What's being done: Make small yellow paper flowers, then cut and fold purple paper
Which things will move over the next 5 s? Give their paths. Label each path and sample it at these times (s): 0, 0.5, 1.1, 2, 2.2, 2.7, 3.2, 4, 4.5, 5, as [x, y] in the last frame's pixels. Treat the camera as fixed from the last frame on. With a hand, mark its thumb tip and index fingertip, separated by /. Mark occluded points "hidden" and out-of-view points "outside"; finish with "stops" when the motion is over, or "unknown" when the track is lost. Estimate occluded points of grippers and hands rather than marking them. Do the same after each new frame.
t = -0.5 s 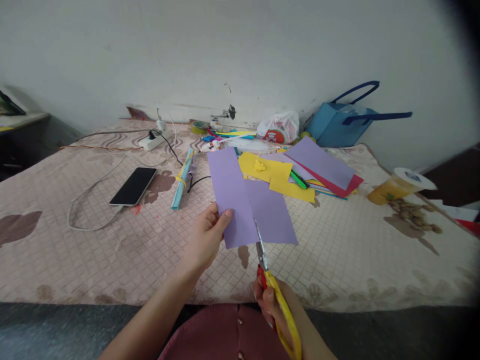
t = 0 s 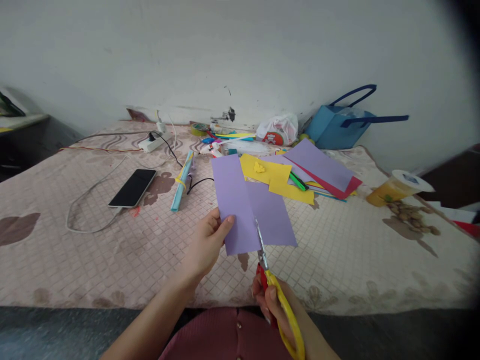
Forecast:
narrow purple paper strip: [235, 205] [237, 206] [240, 212] [243, 216] [242, 214] [242, 217] [242, 219] [243, 225] stops
left hand: [235, 216]/[239, 211] [236, 217]/[240, 212] [240, 222]/[244, 219] [243, 225]/[247, 224] [243, 225]/[246, 223] [240, 224]/[245, 224] [241, 226]/[247, 228] [242, 232]/[241, 243] [239, 228]/[239, 237] [242, 237]/[241, 249]
right hand: [267, 284]/[257, 299] [266, 287]/[256, 300] [269, 279]/[253, 292] [267, 275]/[255, 290] [266, 273]/[255, 290] [266, 275]/[256, 290] [265, 277]/[256, 292] [264, 273]/[252, 291] [267, 274]/[249, 288] [265, 274]/[254, 293]

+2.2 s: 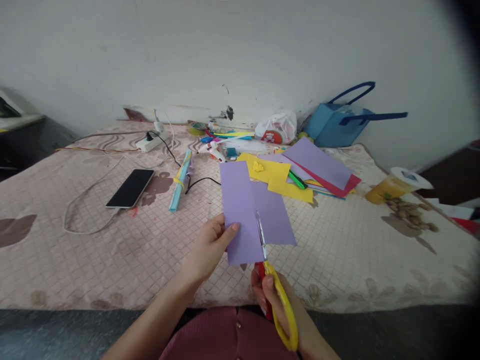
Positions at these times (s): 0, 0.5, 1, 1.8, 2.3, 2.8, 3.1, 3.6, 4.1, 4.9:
scissors with red and yellow handles: [268, 269] [267, 268] [267, 269] [269, 272] [269, 272] [270, 273] [270, 273] [270, 276] [274, 281] [281, 289]
narrow purple paper strip: [241, 213] [241, 216] [241, 218] [242, 224] [242, 225] [239, 225] [240, 232] [236, 229] [237, 234] [215, 220]
left hand: [241, 224]/[245, 222] [238, 224]/[244, 223] [240, 225]/[246, 227] [241, 231]/[240, 242] [238, 227]/[237, 236] [241, 236]/[240, 249] [238, 238]/[238, 251] [237, 239]/[238, 243] [241, 248]/[237, 238] [208, 219]/[212, 219]
right hand: [265, 273]/[254, 289] [265, 275]/[256, 289] [264, 276]/[255, 291] [263, 272]/[252, 290] [266, 273]/[249, 288] [264, 273]/[254, 292] [264, 275]/[259, 298] [265, 280]/[258, 299] unknown

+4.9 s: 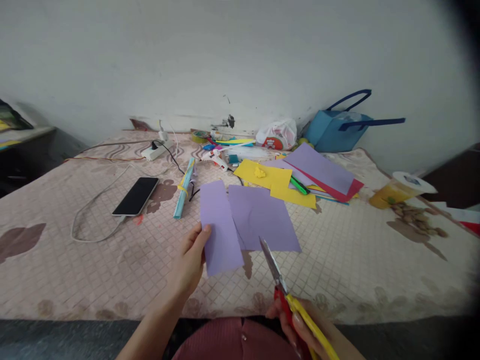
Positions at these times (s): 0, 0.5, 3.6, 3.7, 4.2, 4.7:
scissors with red and yellow handles: [287, 298] [265, 292] [250, 278] stops
narrow purple paper strip: [220, 227] [215, 229] [225, 246] stops
left hand: [213, 227]/[216, 226] [211, 229]/[187, 204] [222, 255]/[222, 234] stops
right hand: [289, 316]/[273, 320] [267, 300]/[256, 319] [247, 286]/[251, 320] [249, 286]/[252, 324] [250, 289]/[250, 333] [252, 292]/[240, 327]

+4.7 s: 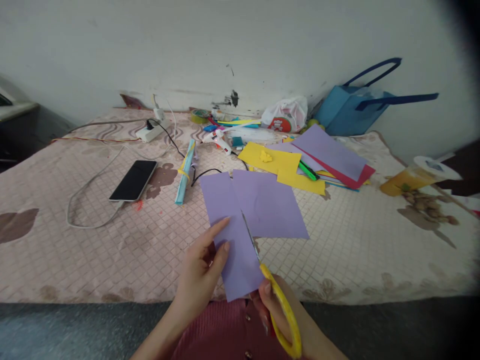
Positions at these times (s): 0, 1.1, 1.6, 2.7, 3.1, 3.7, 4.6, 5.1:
scissors with red and yellow handles: [266, 272] [312, 210] stops
narrow purple paper strip: [232, 235] [196, 201] [193, 197] [223, 175] [247, 176] [269, 169] [248, 217] [243, 225]
left hand: [228, 245]/[227, 223] [198, 207]/[192, 190] [195, 203]/[191, 186] [222, 180]/[222, 167] [245, 181]/[239, 161] [243, 183]/[243, 179] [240, 215]/[244, 201] [236, 235]/[241, 229]
right hand: [262, 282]/[248, 313] [289, 213]/[290, 211] [252, 222]/[250, 223] [259, 162]/[258, 165] [253, 178]/[258, 186] [277, 176]/[276, 181] [260, 224]/[255, 224] [249, 235]/[247, 232]

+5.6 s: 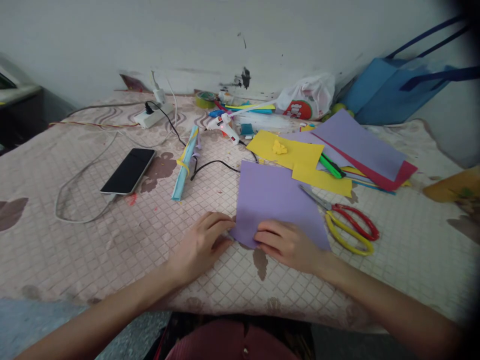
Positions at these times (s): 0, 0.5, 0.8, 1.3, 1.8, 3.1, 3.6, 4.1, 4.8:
narrow purple paper strip: [246, 233] [247, 235] [249, 235] [248, 225] stops
left hand: [229, 238]/[239, 229] [235, 243]/[242, 238] [239, 233]/[239, 235] [236, 227]/[234, 231] [225, 235]/[231, 233] [252, 268]/[255, 244] [252, 270]/[256, 242] [254, 270]/[256, 242] [256, 276]/[258, 245]
right hand: [260, 243]/[256, 242] [253, 239]/[255, 238] [251, 231]/[260, 235] [247, 219]/[258, 225] [247, 217]/[257, 223] stops

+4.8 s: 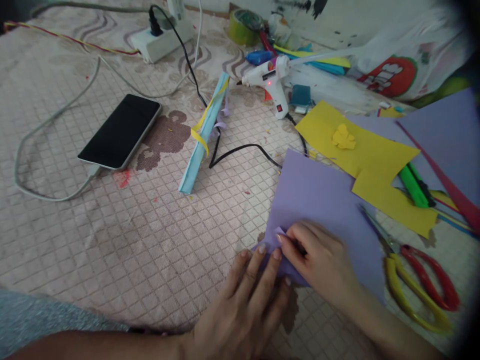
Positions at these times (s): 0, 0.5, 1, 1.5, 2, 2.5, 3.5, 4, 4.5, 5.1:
narrow purple paper strip: [276, 246] [278, 250] [279, 249] [279, 250] [283, 249] [285, 253] [281, 253] [280, 254] [283, 254] [288, 254]
left hand: [282, 328]/[290, 283] [273, 318]/[285, 277] [271, 312]/[282, 277] [273, 314]/[283, 277] [272, 313]/[282, 278] [271, 316]/[284, 279] [267, 315]/[273, 272] [251, 316]/[258, 269] [255, 314]/[261, 268] [268, 292]/[272, 258]
right hand: [282, 236]/[294, 251] [282, 235]/[293, 252] [282, 235]/[293, 252] [282, 239]/[296, 254] [281, 243]/[289, 228] [308, 252]/[302, 238] [309, 275]/[291, 256] [307, 276]/[290, 255] [310, 282]/[293, 258] [318, 286]/[304, 264]

